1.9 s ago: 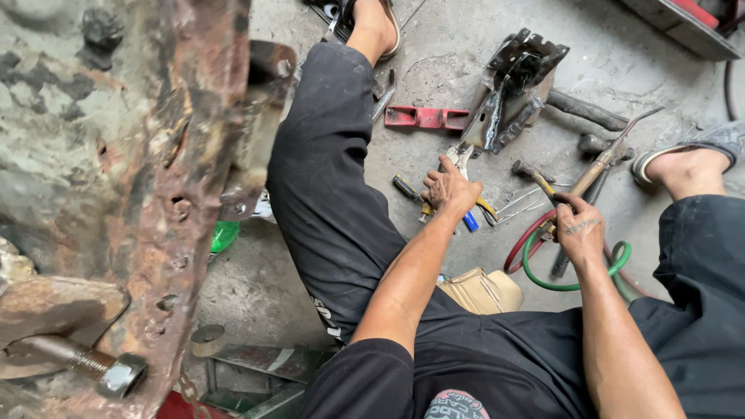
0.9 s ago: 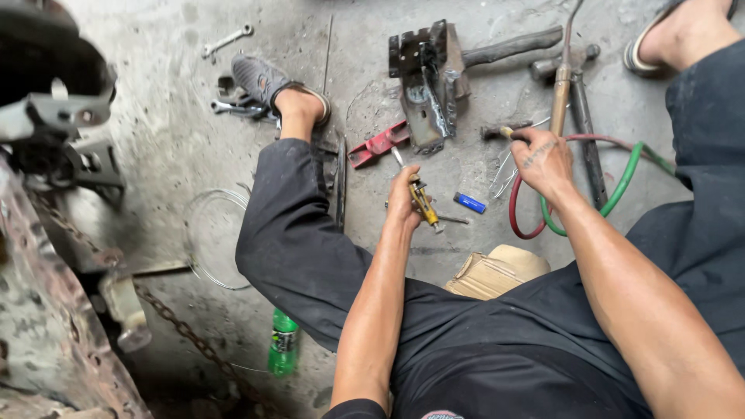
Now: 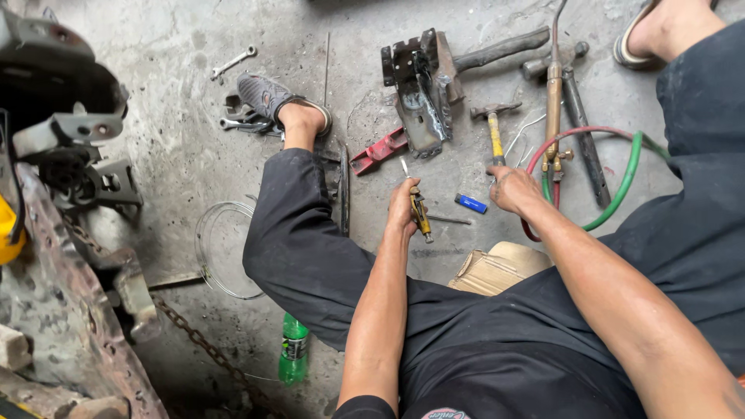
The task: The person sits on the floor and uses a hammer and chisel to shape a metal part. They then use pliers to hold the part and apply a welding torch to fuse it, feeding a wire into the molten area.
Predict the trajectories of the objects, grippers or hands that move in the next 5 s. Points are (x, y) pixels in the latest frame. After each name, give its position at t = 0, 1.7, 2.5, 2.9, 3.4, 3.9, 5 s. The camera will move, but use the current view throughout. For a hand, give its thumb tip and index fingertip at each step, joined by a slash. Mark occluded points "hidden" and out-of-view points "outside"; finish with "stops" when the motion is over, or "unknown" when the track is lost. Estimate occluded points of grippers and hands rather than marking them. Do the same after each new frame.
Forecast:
yellow-handled locking pliers: (418, 207) (413, 165) (406, 164) (409, 163) (406, 166) (406, 169) (415, 165)
left hand: (416, 176)/(415, 185) (428, 177)/(392, 164) (426, 168)/(408, 164) (433, 172)/(403, 165) (437, 177)/(403, 167) (424, 173)/(419, 164) (444, 176)/(413, 174)
right hand: (492, 190)/(488, 170) outside/(726, 384) (532, 133)/(536, 135) (527, 146)/(528, 140) (526, 162)/(528, 156) (519, 171)/(519, 164) (528, 176)/(527, 168)

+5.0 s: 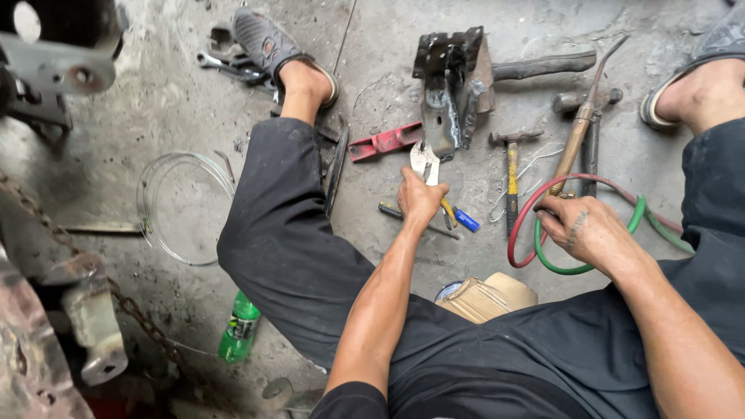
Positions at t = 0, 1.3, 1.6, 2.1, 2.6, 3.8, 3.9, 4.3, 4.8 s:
yellow-handled locking pliers: (428, 172) (422, 165) (424, 170) (421, 185) (420, 217) (390, 196) stops
brass welding torch with hoses: (574, 142) (574, 142) (574, 142) (574, 142) (578, 150) (672, 115) (642, 109) (533, 169) (516, 161)
blue lighter: (466, 220) (466, 220) (466, 220) (466, 220) (466, 220) (498, 188) (495, 206) (468, 194) (487, 177)
dark welded metal bracket: (448, 91) (440, 82) (439, 85) (433, 105) stops
left hand: (445, 186)/(413, 174) (441, 179)/(406, 164) (448, 180)/(413, 173) (426, 188)/(405, 189) (414, 214)/(401, 207) (496, 185)/(491, 163) (497, 205)/(500, 181) (488, 185)/(498, 178) (517, 163)/(527, 173)
right hand: (542, 216)/(540, 206) (451, 193)/(450, 187) (456, 197)/(454, 187) (462, 213)/(456, 198) (566, 174)/(573, 161) (620, 156)/(626, 141) (595, 171)/(595, 156) (553, 243)/(526, 222) (523, 265)/(548, 203)

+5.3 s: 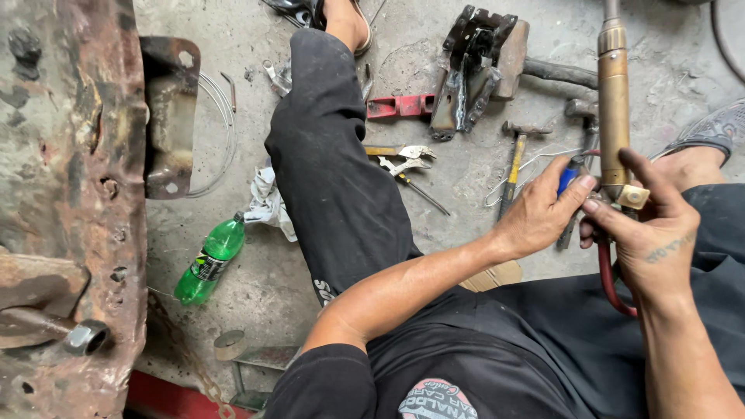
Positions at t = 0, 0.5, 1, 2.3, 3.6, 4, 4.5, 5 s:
brass welding torch with hoses: (613, 111) (625, 132) (582, 188) outside (739, 120) (725, 145) outside (585, 116)
blue lighter: (567, 179) (569, 178) (472, 40) (445, 184) stops
bent filler wire bundle: (530, 163) (530, 163) (530, 163) (530, 163) (540, 325) outside outside (461, 103)
left hand: (588, 181)/(582, 170) (583, 177)/(569, 177) (468, 9)/(481, 5) (482, 193)/(483, 186) outside/(586, 348) outside outside (459, 135)/(472, 137)
right hand: (591, 203)/(620, 153) (596, 227)/(620, 174) (588, 286)/(595, 235) (704, 216)/(692, 204) (704, 175)/(696, 139) (675, 194)/(674, 146) outside (610, 172)/(600, 131)

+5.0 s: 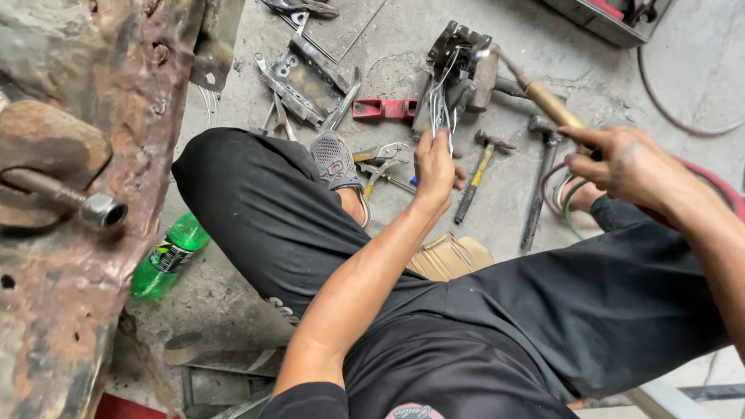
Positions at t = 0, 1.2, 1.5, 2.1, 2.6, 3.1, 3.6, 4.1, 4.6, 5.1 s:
brass welding torch with hoses: (553, 107) (510, 96) (510, 98) (510, 97) (510, 98) (507, 97) (510, 100) stops
left hand: (441, 131)/(451, 136) (436, 118)/(446, 120) (436, 118)/(447, 121) (435, 118)/(447, 121) (434, 119)/(446, 122) (433, 119)/(444, 121) stops
right hand: (571, 162)/(562, 129) (534, 142)/(522, 116) (535, 144)/(523, 117) (549, 149)/(521, 115) (548, 148)/(523, 116) (530, 152)/(522, 116) (534, 149)/(526, 123) stops

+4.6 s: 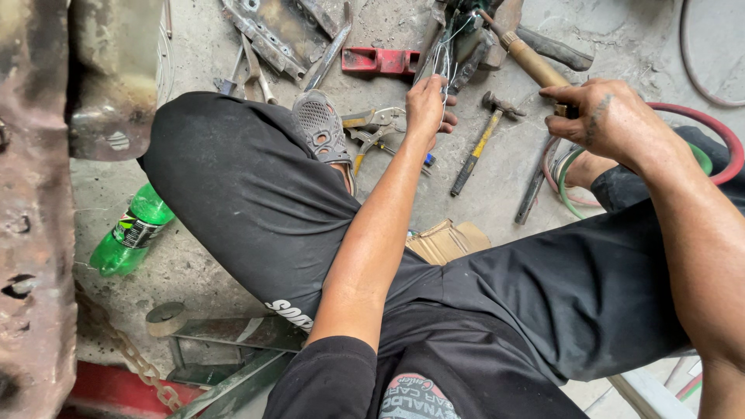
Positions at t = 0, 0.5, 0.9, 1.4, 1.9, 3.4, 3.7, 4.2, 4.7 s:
yellow-handled locking pliers: (371, 127) (371, 127) (371, 127) (371, 127) (371, 127) (371, 127) (383, 125) (373, 134) (487, 94)
brass welding torch with hoses: (534, 65) (538, 69) (536, 67) (534, 68) (532, 68) (540, 68) (564, 81) (586, 79) (661, 47)
bent filler wire bundle: (442, 61) (442, 66) (442, 66) (441, 66) (439, 68) (451, 76) (451, 76) (451, 76) hidden
left hand: (435, 77)/(446, 80) (432, 76)/(442, 79) (428, 77)/(441, 80) (426, 77)/(439, 81) (424, 79)/(438, 82) (418, 149)/(400, 120) (373, 139)/(367, 98) (370, 148)/(367, 118) (486, 78)/(486, 71)
right hand: (553, 127)/(545, 93) (553, 127)/(544, 94) (548, 127)/(540, 92) (539, 131)/(538, 92) (537, 129)/(538, 92) (545, 133)/(546, 92) (565, 152)/(567, 109) (582, 158)/(589, 111) (639, 128)/(653, 89)

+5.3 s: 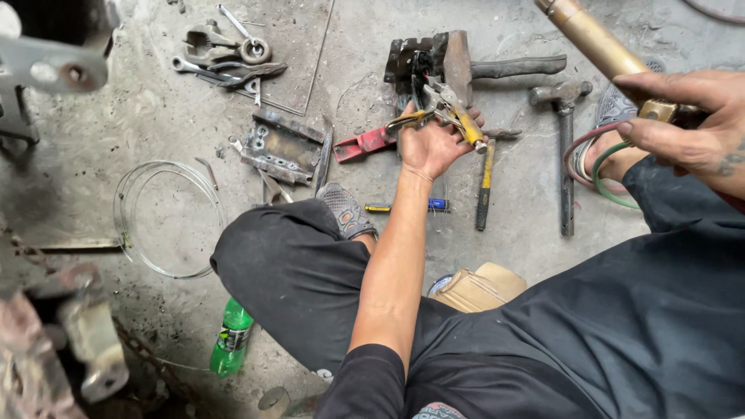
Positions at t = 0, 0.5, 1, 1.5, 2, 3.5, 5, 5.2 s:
yellow-handled locking pliers: (448, 109) (441, 94) (437, 95) (436, 98) (436, 97) (439, 98) (452, 96) (457, 98)
brass welding torch with hoses: (602, 49) (594, 45) (595, 52) (594, 53) (589, 55) (588, 45) (497, 94) (480, 94)
dark welded metal bracket: (416, 72) (414, 65) (415, 67) (415, 69) (414, 72) (410, 76) (411, 89) (412, 91)
left hand: (408, 99)/(461, 97) (402, 88)/(457, 82) (407, 92)/(453, 86) (416, 96)/(451, 91) (419, 92)/(451, 88) (422, 100)/(458, 91) (452, 86)/(481, 85) (456, 84)/(480, 83)
right hand: (621, 130)/(622, 82) (623, 134)/(621, 81) (631, 146)/(621, 94) (624, 141)/(623, 98) (625, 143)/(624, 101) (613, 127)/(613, 82) (539, 154)/(526, 116) (527, 152)/(512, 115)

